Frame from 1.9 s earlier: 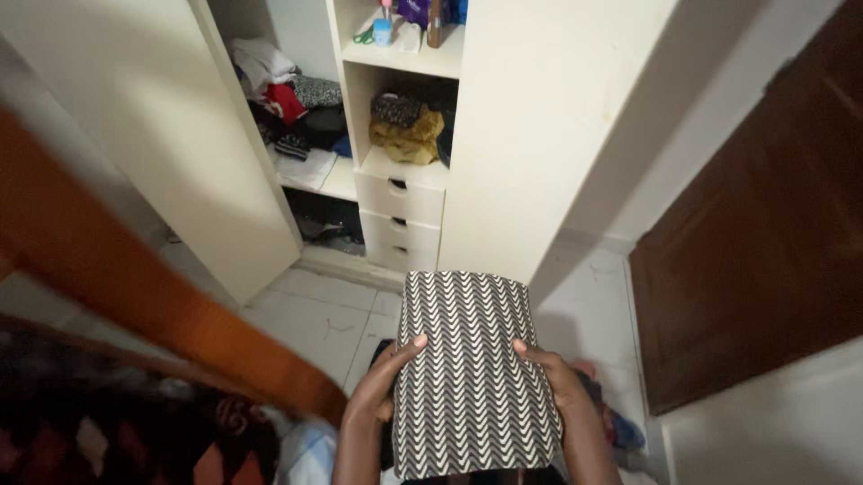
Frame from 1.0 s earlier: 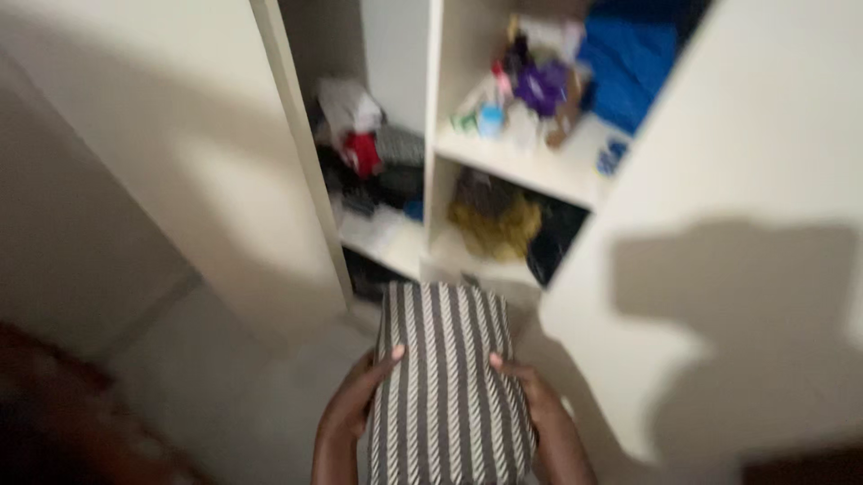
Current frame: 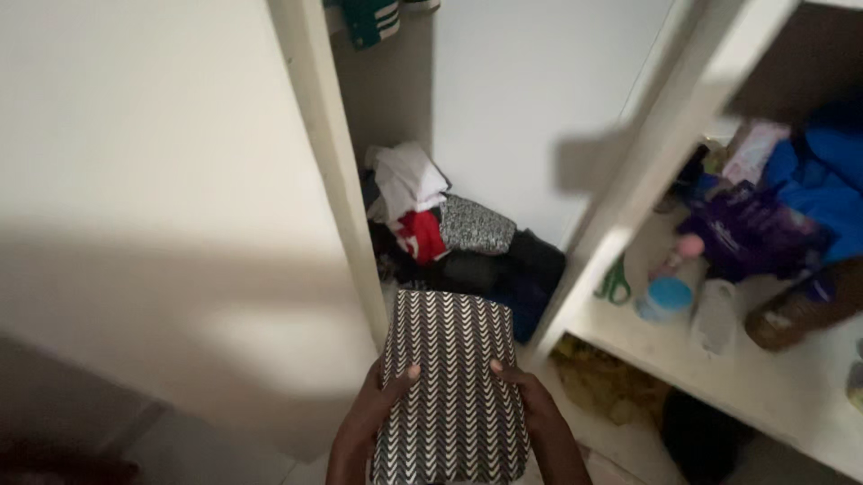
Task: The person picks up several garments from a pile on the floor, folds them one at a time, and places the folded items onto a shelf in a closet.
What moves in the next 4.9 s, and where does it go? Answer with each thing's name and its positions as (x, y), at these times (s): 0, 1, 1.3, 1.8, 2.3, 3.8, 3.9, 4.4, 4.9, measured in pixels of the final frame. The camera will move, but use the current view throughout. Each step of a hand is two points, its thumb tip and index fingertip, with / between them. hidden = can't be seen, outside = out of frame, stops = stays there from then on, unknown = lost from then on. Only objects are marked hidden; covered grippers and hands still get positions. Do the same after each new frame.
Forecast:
folded black-and-white chevron garment: (452, 383) (488, 242) (483, 207) (482, 181) (494, 182) (488, 198) (488, 198) (488, 198) hidden
left hand: (416, 363)/(391, 362) (463, 244)/(450, 234) (460, 221)/(456, 235) (478, 203)/(474, 209) (488, 189)/(474, 191) (545, 225)/(558, 156) (577, 247)/(608, 180) (810, 434)/outside outside
right hand: (491, 359)/(481, 365) (507, 244)/(519, 264) (498, 201)/(514, 215) (481, 209)/(504, 193) (482, 220)/(501, 203) (574, 253)/(600, 225) (648, 271)/(678, 245) outside unknown

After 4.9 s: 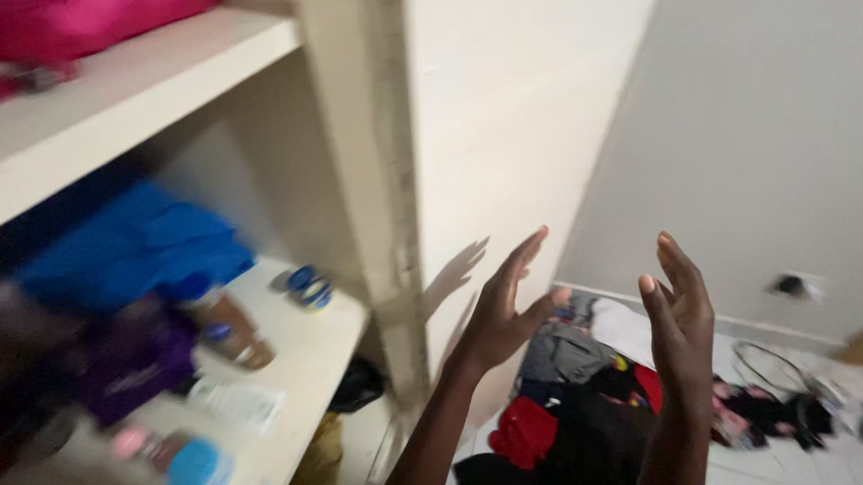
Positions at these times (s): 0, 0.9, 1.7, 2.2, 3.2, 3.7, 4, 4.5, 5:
left hand: (566, 296)/(539, 231) (714, 209)/(734, 219) (742, 221)/(794, 238) (823, 246)/outside outside outside outside outside outside
right hand: (643, 277)/(664, 243) outside outside outside outside outside outside outside outside

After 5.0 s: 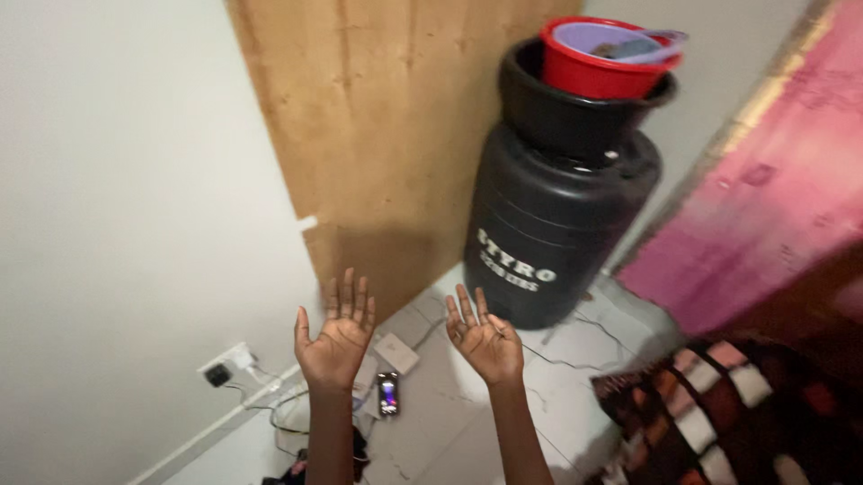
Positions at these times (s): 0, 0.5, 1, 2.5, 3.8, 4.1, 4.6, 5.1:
black floral strappy garment: outside outside outside outside outside (343, 432) (338, 432) outside
left hand: (299, 307)/(331, 278) (171, 287)/(207, 255) (113, 335)/(139, 303) outside outside outside outside outside
right hand: (491, 316)/(478, 286) (354, 253)/(338, 235) (258, 250)/(238, 247) outside (290, 476)/(290, 483) outside/(311, 484) outside outside

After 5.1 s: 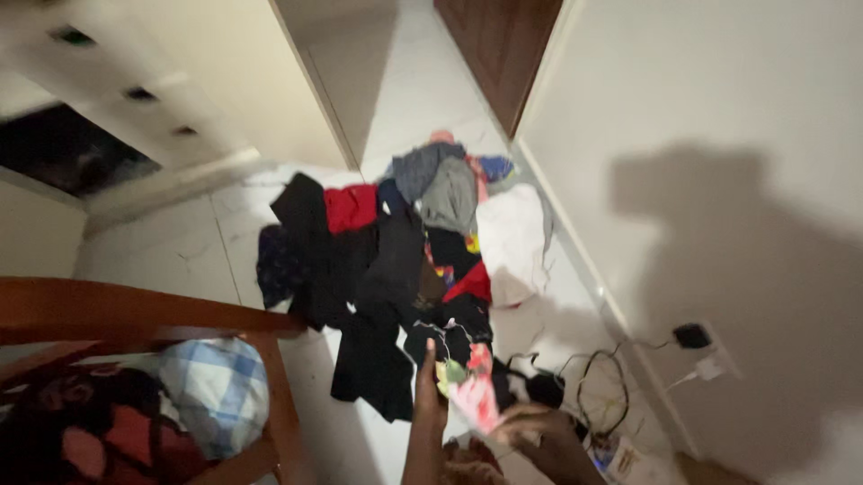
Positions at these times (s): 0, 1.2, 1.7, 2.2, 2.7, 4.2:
black floral strappy garment: (469, 384) (465, 328) (489, 411) (433, 463) (333, 414) (611, 388)
left hand: (431, 344)/(450, 343) outside outside unknown
right hand: (509, 433)/(507, 426) (564, 263)/(508, 258) (693, 268)/(584, 255) (765, 284)/(551, 303) outside/(590, 442) unknown

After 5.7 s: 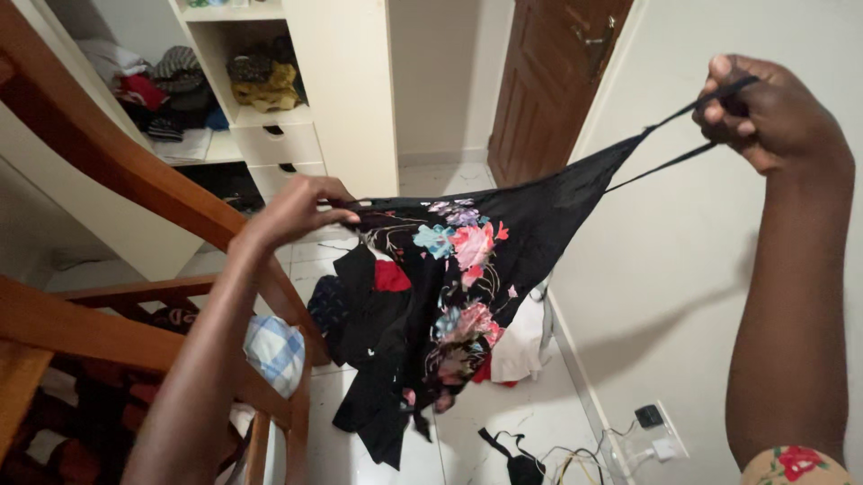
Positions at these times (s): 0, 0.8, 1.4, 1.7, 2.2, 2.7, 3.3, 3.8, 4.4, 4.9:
black floral strappy garment: (465, 276) (469, 273) (441, 206) (427, 322) (444, 272) (465, 281) (462, 303) (443, 291) (446, 270) (441, 268)
left hand: (356, 222)/(352, 216) (271, 89)/(321, 115) (356, 137)/(369, 143) (388, 228)/(396, 233) (364, 245)/(359, 242) (372, 230)/(368, 242) (390, 259)/(383, 259) (354, 227)/(361, 233) (354, 214)/(354, 212) (338, 210)/(345, 217)
right hand: (720, 56)/(714, 86) (699, 61)/(678, 104) (561, 74)/(549, 89) (454, 232)/(448, 234) (533, 175)/(512, 178) (527, 202)/(521, 207) (532, 210)/(522, 210) (534, 215)/(522, 219) (561, 181)/(536, 181) (542, 192)/(537, 192)

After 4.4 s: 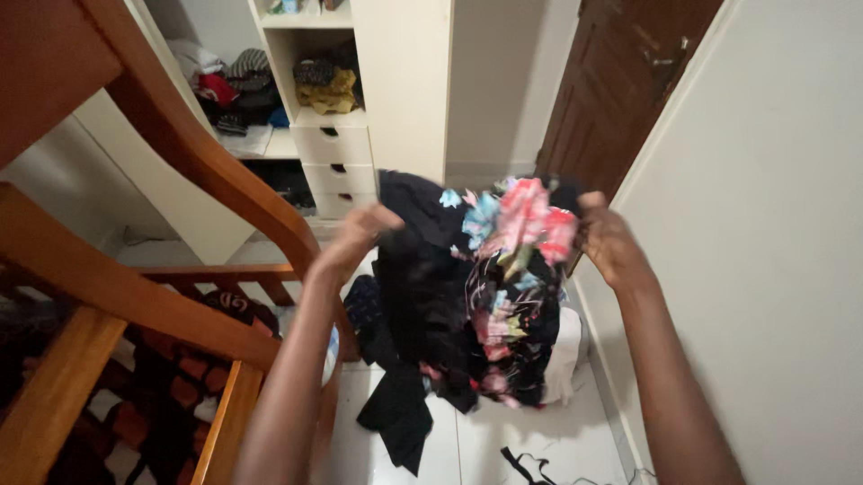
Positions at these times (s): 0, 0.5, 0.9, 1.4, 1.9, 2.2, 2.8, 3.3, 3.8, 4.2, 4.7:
black floral strappy garment: (475, 283) (470, 280) (475, 273) (469, 266) (481, 276) (483, 264) (484, 250) (513, 279) (488, 249) (495, 234) (513, 284)
left hand: (389, 219)/(390, 216) (374, 214)/(381, 220) (375, 207)/(376, 209) (342, 194)/(348, 193) (348, 185)/(356, 191) (345, 181)/(348, 180) (279, 194)/(290, 183) (502, 116)/(503, 100) (490, 133)/(477, 126) (460, 152)/(456, 129) (492, 186)/(478, 139)
right hand: (602, 204)/(576, 202) (580, 213)/(574, 213) (594, 201)/(587, 201) (604, 191)/(594, 195) (622, 185)/(611, 187) (629, 174)/(618, 179) (760, 181)/(726, 184) (522, 99)/(522, 101) (524, 214)/(535, 189) (567, 173)/(569, 170) (563, 182)/(560, 185)

